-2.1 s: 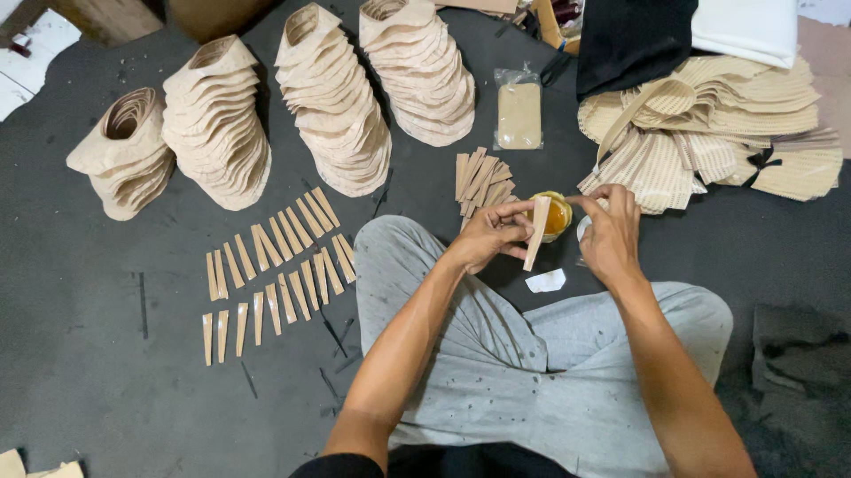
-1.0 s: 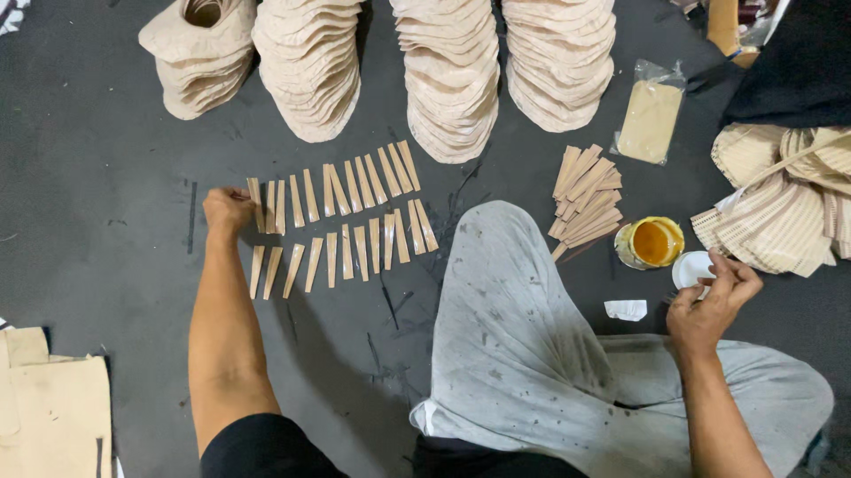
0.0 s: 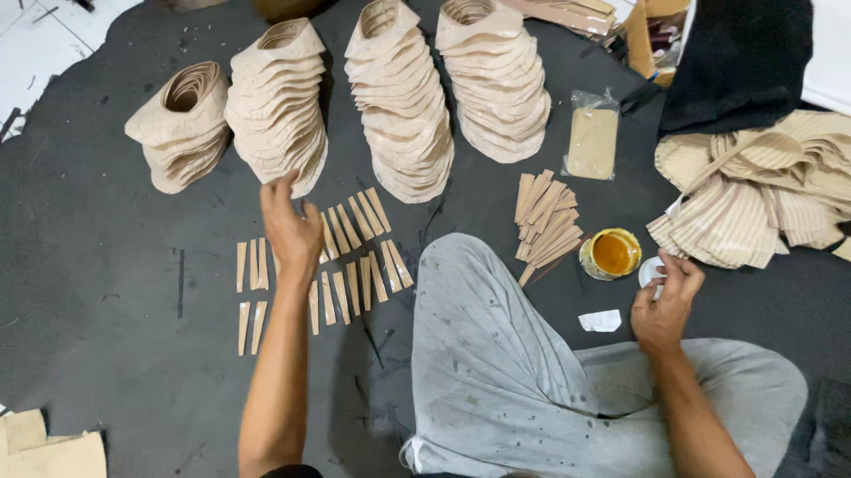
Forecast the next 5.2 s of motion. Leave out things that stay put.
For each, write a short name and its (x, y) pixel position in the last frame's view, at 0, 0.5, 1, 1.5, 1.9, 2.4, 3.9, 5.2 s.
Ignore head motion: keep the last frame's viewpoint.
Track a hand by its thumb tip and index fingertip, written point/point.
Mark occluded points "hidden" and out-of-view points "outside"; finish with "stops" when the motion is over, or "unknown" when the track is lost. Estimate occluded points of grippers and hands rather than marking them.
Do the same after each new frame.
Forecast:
left hand: (301, 205)/(292, 172) (563, 192)/(566, 168) (553, 212)/(544, 199) (552, 212)/(543, 200) (530, 205)/(523, 195) (525, 196)/(523, 192) (525, 192)/(522, 186) (565, 239)/(566, 230)
right hand: (657, 285)/(664, 251) (634, 277)/(652, 244) (625, 270)/(643, 238) (624, 271)/(641, 239) (613, 276)/(636, 241) stops

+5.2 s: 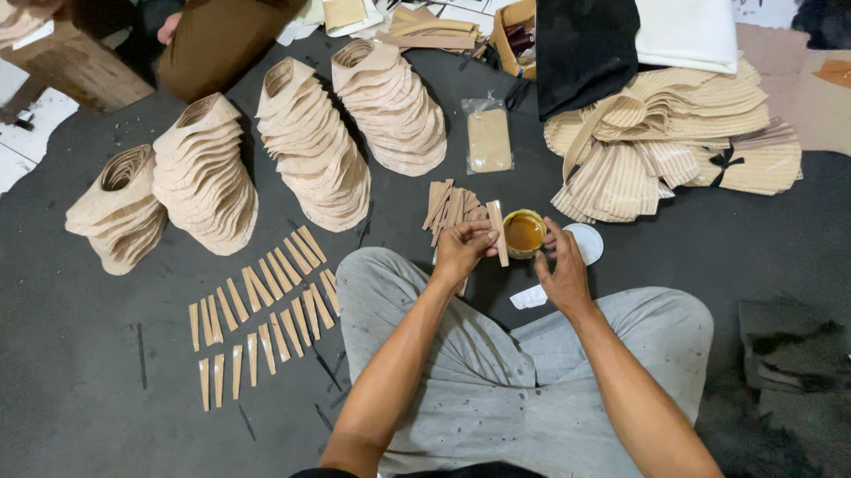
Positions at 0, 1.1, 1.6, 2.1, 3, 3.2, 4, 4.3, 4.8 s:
tan tapered strip: (499, 232) (501, 233) (501, 232) (505, 233) (517, 244) (520, 244) (510, 235) (505, 232) (504, 230)
left hand: (493, 233)/(494, 225) (496, 237)/(498, 223) (497, 238)/(497, 222) (500, 238)/(500, 220) (509, 248)/(512, 219) (510, 250)/(515, 219) (495, 233)/(504, 215) stops
right hand: (538, 255)/(546, 218) (537, 258)/(544, 221) (520, 258)/(527, 232) (522, 260)/(529, 243) (553, 225)/(523, 216) (558, 223)/(524, 214) (528, 250)/(510, 241) (519, 262)/(507, 251) (522, 252)/(506, 235)

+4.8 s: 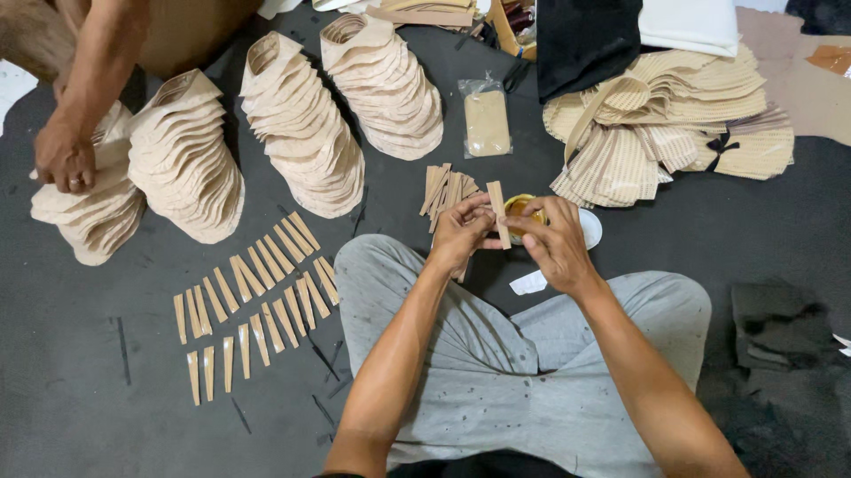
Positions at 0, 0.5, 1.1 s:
tan tapered strip: (500, 215) (490, 207) (515, 236)
left hand: (491, 214)/(495, 196) (483, 209)/(482, 188) (506, 231)/(514, 208)
right hand: (523, 238)/(505, 220) (527, 272)/(512, 245) (536, 221)/(516, 196)

